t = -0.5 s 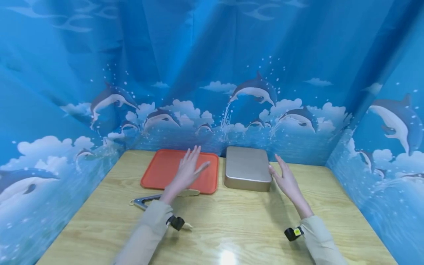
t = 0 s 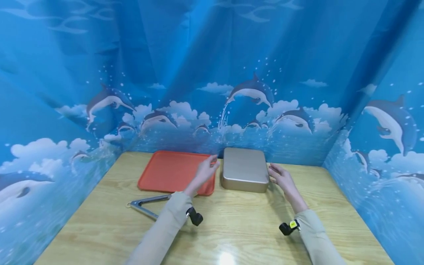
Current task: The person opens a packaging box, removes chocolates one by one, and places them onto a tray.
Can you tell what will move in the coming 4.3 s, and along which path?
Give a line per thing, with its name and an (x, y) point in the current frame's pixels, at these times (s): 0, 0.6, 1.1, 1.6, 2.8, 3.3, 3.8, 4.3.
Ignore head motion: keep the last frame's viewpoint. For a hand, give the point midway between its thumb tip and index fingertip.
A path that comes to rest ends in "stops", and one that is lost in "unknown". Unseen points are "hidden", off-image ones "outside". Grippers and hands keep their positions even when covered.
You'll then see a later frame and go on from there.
square gold tin box base: (244, 186) (244, 186) (244, 189) (244, 196) (240, 213) stops
square gold tin lid: (245, 165) (245, 165) (245, 168) (244, 173) (242, 187) stops
left hand: (218, 159) (224, 168) (223, 172) (221, 177) (217, 192) (216, 196) (217, 190) (217, 188)
right hand: (270, 166) (267, 171) (267, 173) (268, 179) (267, 194) (267, 199) (267, 191) (267, 190)

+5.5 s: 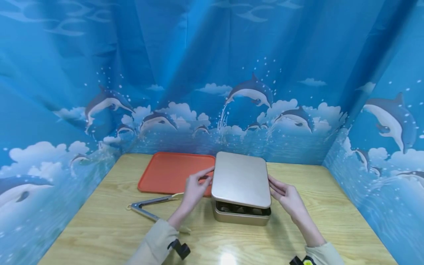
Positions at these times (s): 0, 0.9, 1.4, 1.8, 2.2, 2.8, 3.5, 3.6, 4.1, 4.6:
square gold tin lid: (241, 180) (241, 174) (243, 166) (239, 164) (236, 168) (235, 180) (247, 183) (251, 182) (274, 182) (296, 186)
left hand: (212, 173) (211, 168) (210, 163) (208, 162) (208, 164) (209, 173) (219, 177) (224, 177) (247, 178) (270, 184)
right hand: (268, 183) (271, 175) (270, 170) (267, 169) (263, 169) (262, 178) (274, 180) (279, 180) (300, 181) (321, 186)

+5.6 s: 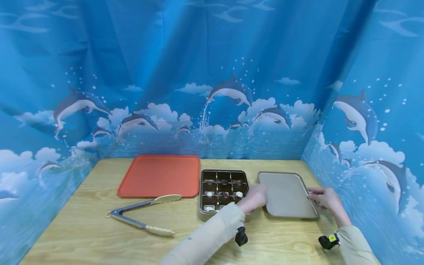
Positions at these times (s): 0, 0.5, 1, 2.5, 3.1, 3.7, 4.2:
right hand: (309, 192) (307, 197) (304, 198) (246, 184) unknown

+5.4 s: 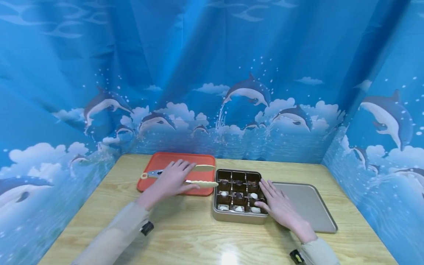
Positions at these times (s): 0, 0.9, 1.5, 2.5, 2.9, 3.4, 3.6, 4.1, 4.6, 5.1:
metal tongs with cream tips: (182, 175) (198, 162) (208, 156) (220, 157) (222, 157) (220, 159) (218, 159) (208, 155) (192, 158) (160, 155)
dark chocolate piece: (224, 182) (224, 182) (224, 182) hidden hidden hidden (225, 182) (225, 177) (220, 173) (191, 163)
left hand: (198, 176) (212, 166) (217, 166) (221, 167) (223, 165) (222, 167) (220, 167) (218, 166) (205, 166) (175, 157)

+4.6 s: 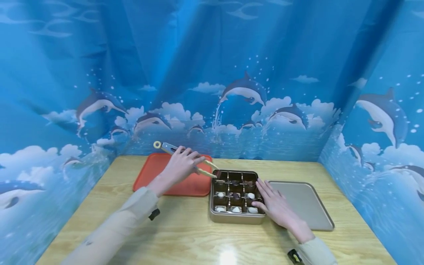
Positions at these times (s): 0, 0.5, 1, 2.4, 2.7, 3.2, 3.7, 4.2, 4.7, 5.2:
metal tongs with cream tips: (188, 158) (155, 156) (131, 152) (145, 156) (157, 157) (179, 155) (204, 155) (218, 159) (228, 161) (230, 162)
dark chocolate piece: (217, 173) (188, 163) (161, 159) stops
left hand: (202, 166) (171, 158) (145, 156) (161, 156) (174, 157) (195, 157) (218, 161) (226, 169) (234, 166) (236, 169)

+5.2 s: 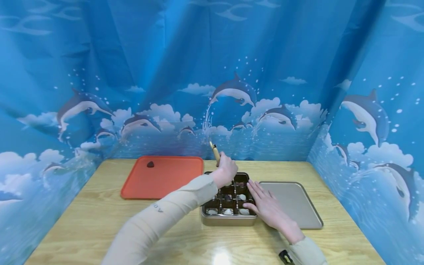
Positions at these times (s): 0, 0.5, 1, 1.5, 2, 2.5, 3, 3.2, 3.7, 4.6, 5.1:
metal tongs with cream tips: (221, 163) (219, 161) (206, 163) (191, 161) (148, 158) (137, 157) (141, 158) (140, 159) (144, 158) (195, 155) (217, 158)
dark chocolate piece: (228, 184) (229, 184) (229, 178) (220, 170) (179, 161) (165, 162) (166, 162) (166, 162) stops
left hand: (227, 170) (223, 169) (219, 170) (206, 165) (166, 158) (152, 160) (153, 160) (153, 160) (162, 158) (210, 159) (228, 165)

